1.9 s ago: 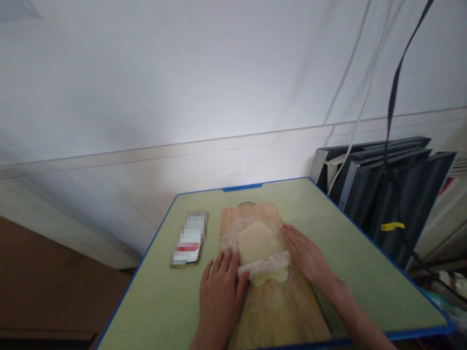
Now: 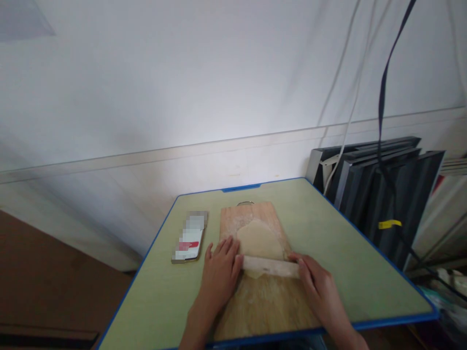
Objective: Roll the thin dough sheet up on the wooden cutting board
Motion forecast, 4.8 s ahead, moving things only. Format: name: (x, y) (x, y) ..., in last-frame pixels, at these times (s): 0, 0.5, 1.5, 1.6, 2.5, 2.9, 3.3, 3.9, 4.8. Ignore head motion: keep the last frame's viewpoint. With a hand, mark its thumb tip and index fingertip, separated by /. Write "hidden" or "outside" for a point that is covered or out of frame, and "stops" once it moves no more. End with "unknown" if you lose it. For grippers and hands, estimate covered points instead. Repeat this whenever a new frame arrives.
wooden rolling pin: (266, 266) (261, 273) (260, 271) (261, 271) (250, 255) (250, 258) (249, 254) (247, 251) (249, 250)
left hand: (238, 255)/(241, 243) (238, 278)/(238, 251) (239, 278)/(238, 262) (239, 277)/(238, 261) (235, 272)/(236, 260) (231, 267)/(232, 259) stops
right hand: (300, 262)/(288, 258) (298, 262)/(287, 260) (299, 260)/(289, 257) (299, 260)/(289, 258) (265, 216)/(261, 212) (271, 233)/(264, 227) (268, 225)/(261, 219) (259, 216)/(254, 210) (254, 213)/(249, 206)

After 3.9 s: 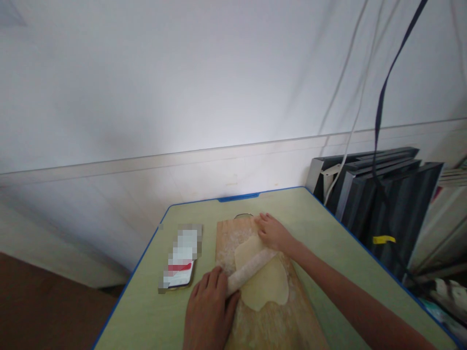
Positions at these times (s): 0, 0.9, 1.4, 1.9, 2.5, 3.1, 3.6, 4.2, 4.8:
wooden rolling pin: (247, 272) (249, 270) (249, 273) (247, 268) (246, 273) (252, 276) (246, 294) (249, 285) (249, 287)
left hand: (229, 292)/(229, 279) (230, 294)/(231, 279) (231, 289)/(233, 273) (233, 289)/(234, 267) (237, 290)/(237, 266) (240, 243)/(236, 236) (228, 263)/(231, 247) (245, 243)/(246, 230) (238, 249)/(239, 235)
right hand: (260, 230)/(253, 223) (253, 227)/(248, 219) (265, 242)/(259, 238) (261, 234)/(256, 232) (273, 251)/(266, 245) (283, 303)/(272, 282) (278, 324)/(264, 298) (271, 318)/(259, 291) (269, 311)/(259, 290)

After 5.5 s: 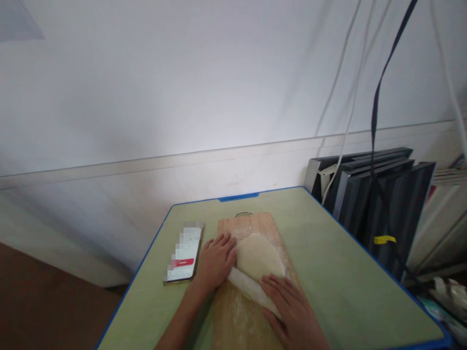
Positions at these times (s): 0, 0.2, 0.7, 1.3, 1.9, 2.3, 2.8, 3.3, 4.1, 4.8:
wooden rolling pin: (250, 287) (250, 287) (251, 279) (251, 263) (250, 259) (247, 261) (244, 260) (242, 258) (241, 253) (239, 258)
left hand: (233, 250)/(236, 241) (234, 249)/(237, 240) (233, 249)/(235, 244) (238, 254)/(240, 250) (240, 258)/(240, 248) (243, 260)/(242, 251) (244, 261)/(243, 251) (243, 260)/(243, 250) (238, 252)/(237, 242) (230, 252)/(229, 240)
right hand: (266, 306)/(259, 286) (266, 308)/(260, 285) (271, 277)/(270, 257) (267, 232)/(260, 232) (259, 223)/(251, 219) (265, 233)/(257, 227) (276, 251)/(267, 241) (267, 233)/(261, 232) (263, 229)/(256, 221) (265, 239)/(259, 235)

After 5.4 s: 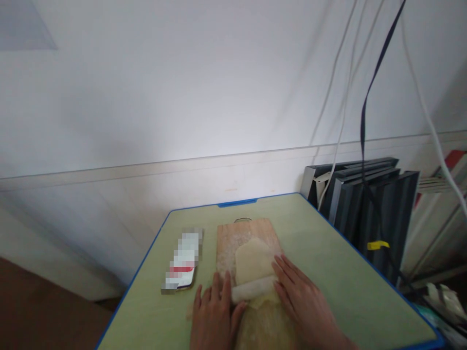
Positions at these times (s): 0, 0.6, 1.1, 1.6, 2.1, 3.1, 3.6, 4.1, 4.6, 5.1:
wooden rolling pin: (242, 292) (245, 298) (241, 287) (240, 278) (240, 284) (244, 303) (244, 290) (242, 292) (246, 308) (244, 286)
left hand: (238, 302)/(229, 276) (239, 305)/(234, 276) (234, 296)/(230, 275) (232, 286)/(227, 270) (233, 288)/(228, 270) (231, 294)/(232, 279) (230, 298)/(230, 282) (232, 300)/(229, 282) (229, 304)/(227, 285) (229, 292)/(229, 277)
right hand: (277, 285)/(270, 266) (271, 289)/(267, 266) (251, 253)/(248, 240) (242, 245)/(241, 236) (249, 257)/(244, 243) (264, 296)/(260, 274) (251, 256)/(250, 249) (256, 253)/(252, 248) (276, 289)/(268, 267) (250, 245)/(247, 234)

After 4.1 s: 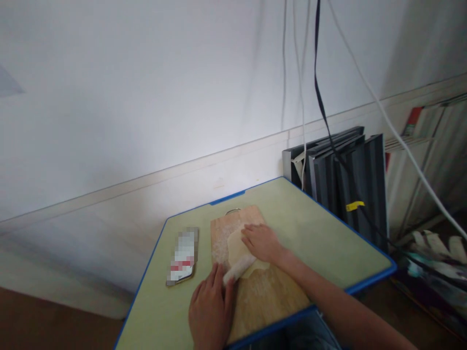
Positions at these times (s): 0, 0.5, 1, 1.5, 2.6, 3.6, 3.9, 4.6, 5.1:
wooden rolling pin: (236, 271) (240, 284) (238, 267) (236, 263) (236, 271) (235, 272) (236, 275) (232, 262) (230, 263)
left hand: (227, 280)/(224, 267) (225, 283)/(224, 269) (224, 274)/(225, 263) (221, 267)/(221, 259) (228, 274)/(223, 265) (230, 277)/(223, 262) (227, 275)/(223, 262) (225, 268)/(222, 258) (224, 270)/(220, 259)
right hand: (244, 237)/(242, 234) (263, 262)/(257, 247) (239, 232)/(237, 223) (229, 227)/(233, 221) (241, 237)/(239, 229) (242, 239)/(238, 229) (247, 246)/(243, 234) (229, 228)/(232, 226) (228, 229)/(230, 230)

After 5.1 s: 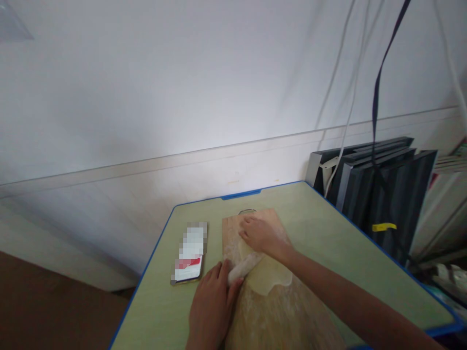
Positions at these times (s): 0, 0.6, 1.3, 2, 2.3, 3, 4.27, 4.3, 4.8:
wooden rolling pin: (241, 269) (244, 288) (235, 241) (236, 243) (236, 244) (247, 233) (247, 212) stops
left hand: (235, 278)/(229, 262) (236, 293)/(232, 269) (238, 230)/(235, 230) (240, 240)/(239, 238) (237, 237)/(239, 240) (233, 233)/(235, 232) (236, 205)/(232, 202) stops
right hand: (241, 231)/(243, 231) (266, 277)/(257, 259) (251, 215)/(251, 217) (255, 233)/(253, 230) (255, 235)/(252, 231) (265, 233)/(262, 230) (257, 201)/(260, 198) stops

